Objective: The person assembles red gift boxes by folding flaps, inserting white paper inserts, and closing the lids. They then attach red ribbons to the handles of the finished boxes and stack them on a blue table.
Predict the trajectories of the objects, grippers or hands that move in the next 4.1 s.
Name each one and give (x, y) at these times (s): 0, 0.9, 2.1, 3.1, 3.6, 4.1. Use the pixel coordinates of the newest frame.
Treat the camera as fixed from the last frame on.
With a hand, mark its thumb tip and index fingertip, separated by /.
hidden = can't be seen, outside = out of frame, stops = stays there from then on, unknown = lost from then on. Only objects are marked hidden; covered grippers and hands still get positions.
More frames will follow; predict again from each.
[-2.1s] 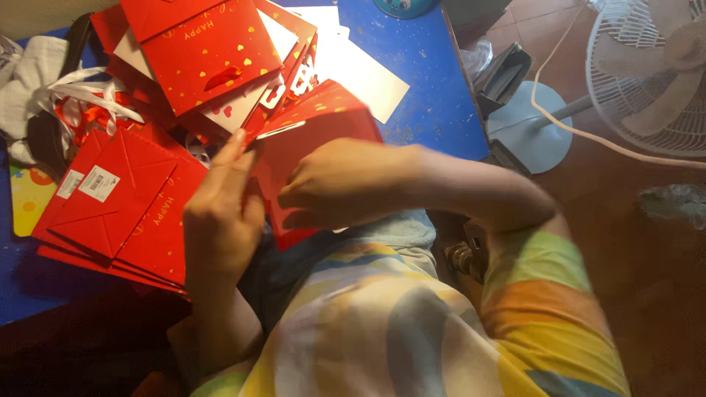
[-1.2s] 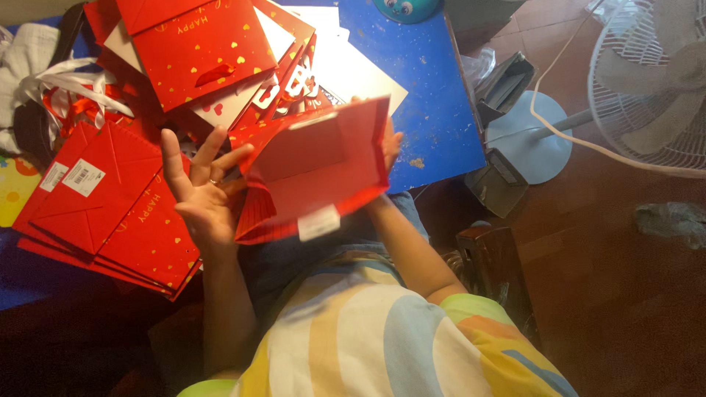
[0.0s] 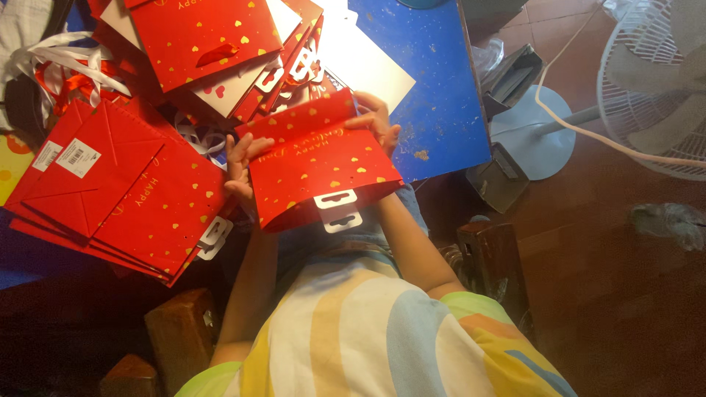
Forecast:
red gift bag with gold hearts: (318, 160) (348, 178) (182, 172) (181, 161) (172, 158) (155, 163)
stack of flat red gift bags: (119, 187) (119, 187) (119, 187) (119, 187) (133, 200) (102, 211)
left hand: (230, 186)/(250, 138) (274, 165)/(297, 167) (147, 190)/(63, 204) (171, 178)/(93, 193) (148, 176)/(65, 197) (142, 174)/(76, 196)
right hand: (396, 126)/(347, 130) (402, 141)/(386, 126) (258, 151)/(245, 119) (224, 142)/(213, 109) (198, 122)/(193, 122) (194, 157)/(136, 109)

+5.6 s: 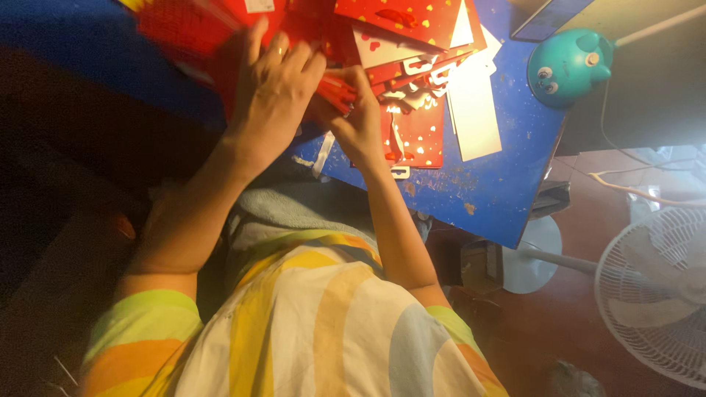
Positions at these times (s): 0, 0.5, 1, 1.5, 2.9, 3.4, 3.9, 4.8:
red gift bag with gold hearts: (237, 39) (271, 53) (471, 149) (471, 162) (502, 167) stops
stack of flat red gift bags: (232, 53) (280, 72) (476, 155) (475, 166) (498, 170) stops
red gift bag with gold hearts: hidden (258, 41) (258, 41) (258, 41) (267, 59) (266, 59) (262, 60) (302, 60)
left hand: (301, 77)/(310, 63) (358, 123)/(369, 108) (450, 227)/(485, 207) (438, 229)/(459, 208) (293, 135)/(281, 88) (283, 125)/(293, 108) (269, 112)/(279, 99) (301, 97)/(313, 80)
right hand: (313, 101)/(328, 74) (356, 141)/(358, 124) (476, 212)/(477, 203) (469, 216)/(488, 218) (312, 169)/(314, 130) (310, 167)/(312, 129) (281, 163)/(295, 112) (388, 109)/(370, 63)

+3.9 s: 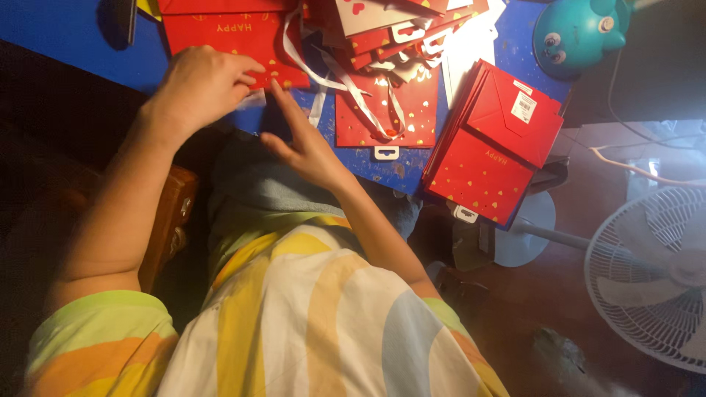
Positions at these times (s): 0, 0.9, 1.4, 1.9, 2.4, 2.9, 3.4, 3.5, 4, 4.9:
red gift bag with gold hearts: (232, 24) (259, 32) (497, 118) (494, 144) (503, 147) (492, 144) (489, 138) (490, 137) (497, 129) (277, 110)
left hand: (247, 83)/(259, 68) (269, 73)/(282, 53) (399, 195)/(420, 184) (430, 204)/(446, 191) (408, 180)/(419, 171) (428, 185)/(427, 183) (454, 169)/(451, 165) (458, 173)/(453, 167) (488, 208)/(485, 200) (334, 130)/(338, 93)
right hand: (264, 140)/(277, 83) (374, 83)/(356, 27) (474, 152)/(542, 135) (490, 190)/(527, 184) (491, 211)/(513, 201) (475, 209)/(506, 205) (481, 198)/(520, 202) (479, 193)/(516, 195) (476, 189)/(499, 179) (354, 97)/(361, 69)

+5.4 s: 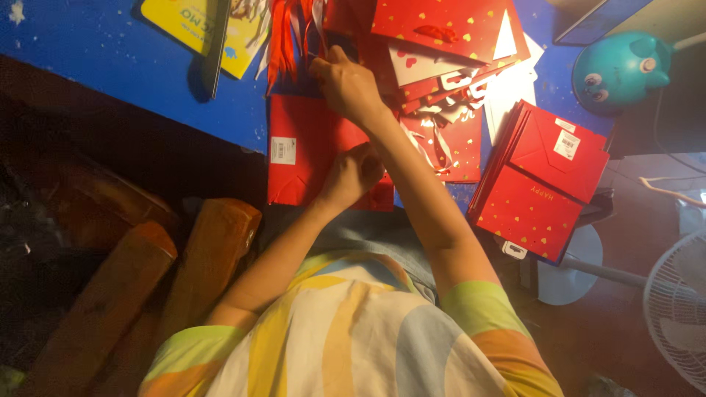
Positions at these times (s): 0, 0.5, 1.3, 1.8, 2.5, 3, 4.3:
red gift bag with gold hearts: (329, 151) (336, 145) (343, 140) stops
red ribbon: hidden (333, 56) (546, 246) (468, 226) (452, 215) (448, 214) (378, 172)
left hand: (382, 163)/(382, 154) (389, 170)/(384, 163) (404, 177)/(399, 130) (392, 188)/(389, 159) (382, 177)/(374, 178) (381, 182)/(380, 176) (344, 138)/(346, 136)
right hand: (314, 76)/(308, 67) (333, 77)/(335, 66) (538, 233)/(549, 224) (412, 180)/(413, 176) (386, 191)/(392, 187) (387, 189)/(393, 183) (395, 190)/(400, 188)

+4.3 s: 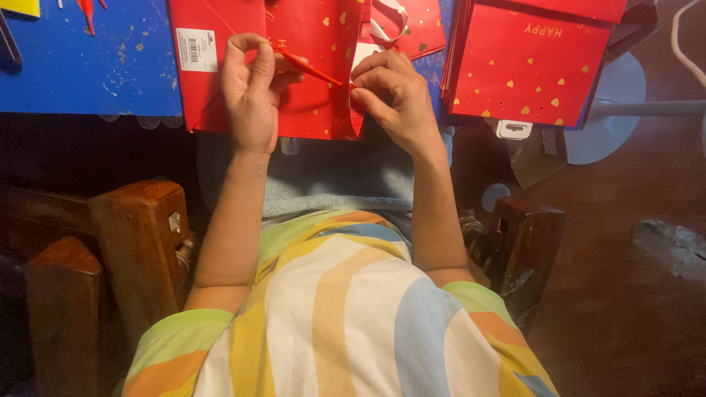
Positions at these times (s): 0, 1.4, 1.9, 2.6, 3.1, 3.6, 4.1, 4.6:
red ribbon: (325, 77) (328, 79) (329, 85) (326, 92) (324, 84) (320, 84) (292, 100) (291, 101)
left hand: (263, 47)/(266, 43) (337, 77)/(321, 64) (341, 102)/(336, 72) (344, 96)/(343, 86) (338, 76)/(335, 78) (301, 62)/(318, 55) (248, 59)/(270, 59) (292, 51)/(294, 43)
right hand: (355, 93)/(360, 89) (352, 98)/(354, 85) (351, 100)/(353, 91) (358, 99)/(364, 90) (353, 99)/(357, 90) (349, 86)/(357, 77) (352, 86)/(359, 79) (353, 85)/(358, 69)

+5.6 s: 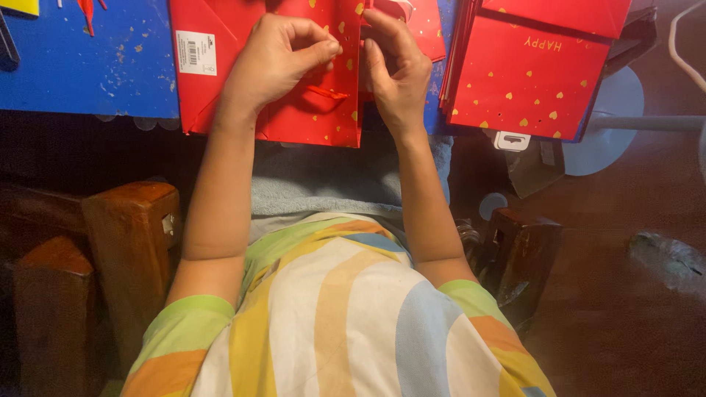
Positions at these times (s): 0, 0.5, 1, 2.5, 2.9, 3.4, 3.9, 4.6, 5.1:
red ribbon: (314, 89) (318, 88) (318, 85) (304, 66) (332, 55) (309, 51) (308, 50) (329, 52) (346, 56)
left hand: (337, 46)/(337, 52) (333, 39)/(327, 44) (335, 36)/(331, 48) outside/(322, 5) (306, 48)/(303, 11) (338, 96)/(313, 38) (346, 89)/(337, 76) (321, 50)/(337, 61) (331, 58)/(346, 67)
right hand: (370, 43)/(372, 14) (362, 48)/(356, 25) (359, 52)/(351, 27) (367, 45)/(365, 32) (366, 46)/(365, 33) (365, 44)/(366, 35) (367, 38)/(368, 34) (399, 30)/(392, 31) (436, 37)/(425, 29)

